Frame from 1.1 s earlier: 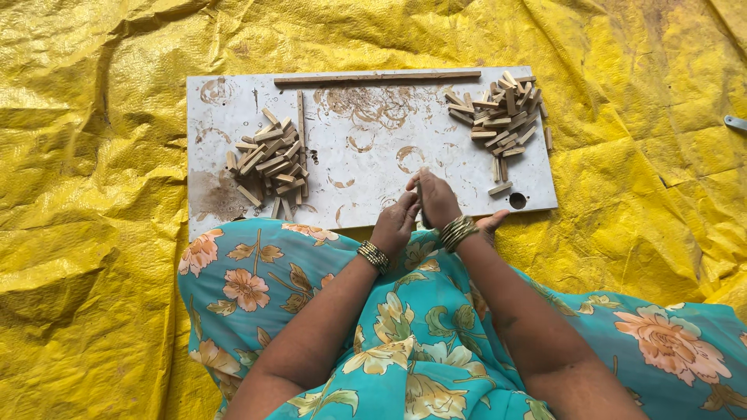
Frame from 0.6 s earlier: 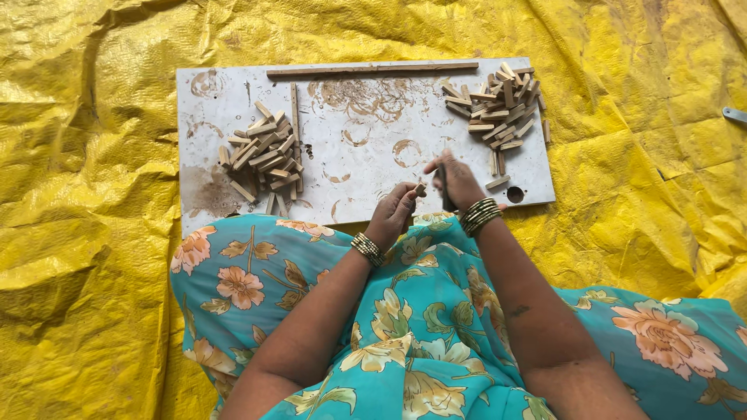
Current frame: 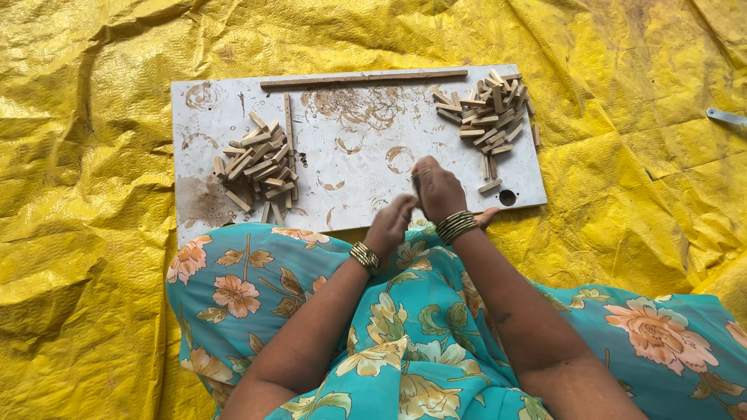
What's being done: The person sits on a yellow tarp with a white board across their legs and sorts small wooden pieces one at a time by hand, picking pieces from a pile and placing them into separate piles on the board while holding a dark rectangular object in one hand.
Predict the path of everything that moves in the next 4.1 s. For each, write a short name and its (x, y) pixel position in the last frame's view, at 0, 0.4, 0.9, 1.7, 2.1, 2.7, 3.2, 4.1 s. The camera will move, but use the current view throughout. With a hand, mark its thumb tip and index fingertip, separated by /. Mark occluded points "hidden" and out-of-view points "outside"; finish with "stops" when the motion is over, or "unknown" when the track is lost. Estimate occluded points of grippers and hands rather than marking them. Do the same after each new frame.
dark rectangular sanding block: (419, 192) (430, 197) (417, 198) (423, 210) (418, 211) (431, 203) (442, 199) (509, 166)
small wooden piece: (410, 202) (410, 204) (410, 199) (412, 200) (410, 192) (374, 170) hidden hidden
left hand: (412, 208)/(417, 204) (415, 210)/(414, 206) (407, 204)/(413, 209) (411, 216)/(418, 201) (407, 216)/(416, 209) (377, 180)/(381, 169) (259, 149)/(253, 135) (356, 184)/(360, 182)
right hand: (421, 163)/(416, 174) (427, 154)/(411, 177) (419, 162)/(410, 173) (410, 172)/(396, 193) (414, 171)/(398, 192) (423, 163)/(412, 179) (434, 155)/(423, 174) (503, 170)/(502, 138)

